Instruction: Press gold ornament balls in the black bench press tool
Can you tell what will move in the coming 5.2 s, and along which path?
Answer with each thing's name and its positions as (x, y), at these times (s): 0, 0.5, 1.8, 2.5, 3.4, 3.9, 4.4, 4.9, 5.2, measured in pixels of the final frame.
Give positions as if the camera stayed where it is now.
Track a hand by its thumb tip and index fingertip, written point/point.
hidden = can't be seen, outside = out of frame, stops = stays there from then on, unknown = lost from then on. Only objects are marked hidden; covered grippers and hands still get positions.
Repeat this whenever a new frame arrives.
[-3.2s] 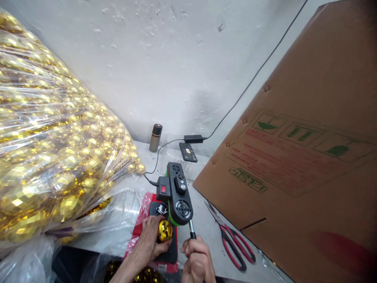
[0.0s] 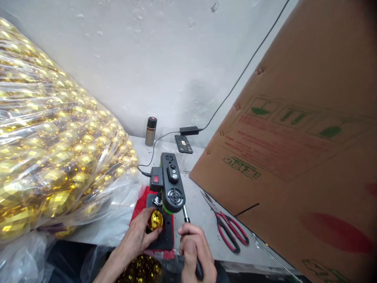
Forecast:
gold faceted ornament ball: hidden hidden hidden hidden hidden hidden (136, 215) (156, 218) (158, 218)
black-handled bench press lever: (191, 238) (190, 236) (188, 231) (186, 230) hidden hidden (191, 234) (192, 238) (193, 238)
left hand: (157, 229)/(157, 210) (162, 229)/(163, 214) (161, 229)/(161, 217) (165, 229)/(162, 216) (130, 202)/(135, 194) (143, 171)/(141, 167) (135, 209)/(137, 203) (158, 226)/(157, 208) (158, 227)/(159, 209)

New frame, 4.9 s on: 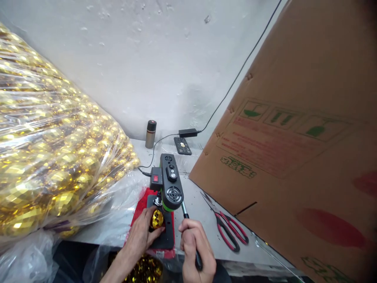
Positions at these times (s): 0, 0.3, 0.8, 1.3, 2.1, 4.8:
left hand: (159, 227)/(158, 209) (159, 228)/(160, 210) (165, 228)/(162, 214) (164, 229)/(162, 216) (165, 229)/(164, 214) (139, 216)/(146, 217)
right hand: (189, 231)/(180, 248) (189, 232)/(178, 246) (191, 231)/(181, 249) (190, 235)/(177, 248) (187, 240)/(177, 249) (186, 231)/(177, 238)

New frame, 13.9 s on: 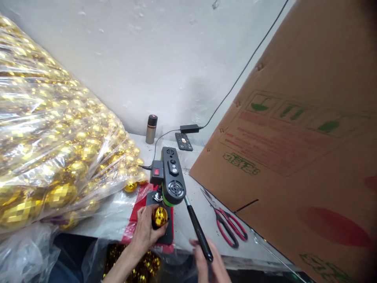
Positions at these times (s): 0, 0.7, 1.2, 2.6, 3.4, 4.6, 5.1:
gold faceted ornament ball: (130, 186) (130, 186) (130, 186) (130, 186) (134, 184) (158, 218) (160, 215)
black-handled bench press lever: (198, 230) (189, 229) (188, 228) (181, 235) (191, 231) (196, 229) (197, 231)
left hand: (160, 224)/(158, 209) (163, 223)/(159, 208) (163, 224)/(160, 208) (163, 219)/(159, 205) (136, 187)/(138, 182) (158, 227)/(156, 208) (160, 224)/(160, 208)

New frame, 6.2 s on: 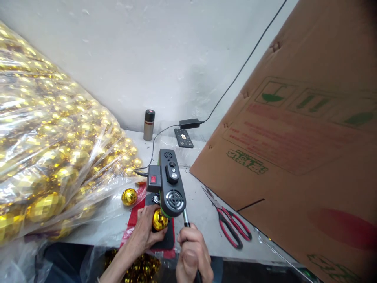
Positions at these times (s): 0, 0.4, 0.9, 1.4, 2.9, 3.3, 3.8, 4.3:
gold faceted ornament ball: (160, 219) (159, 220) (158, 223) (148, 251) hidden hidden hidden hidden
gold faceted ornament ball: (129, 197) (129, 197) (129, 197) (129, 197) (159, 218) stops
black-handled bench press lever: (190, 240) (189, 241) (184, 241) (200, 244) (201, 247) (191, 242) (182, 243) (201, 246)
left hand: (163, 226)/(160, 214) (161, 226)/(160, 212) (162, 228)/(161, 210) (154, 244)/(146, 213) (162, 225)/(160, 210) (161, 228)/(160, 210) stops
right hand: (191, 247)/(176, 253) (190, 249)/(176, 256) (186, 247)/(174, 254) (194, 227)/(186, 247) (193, 232)/(185, 251) (188, 245)/(177, 254) (183, 247)/(172, 253) (199, 229)/(186, 253)

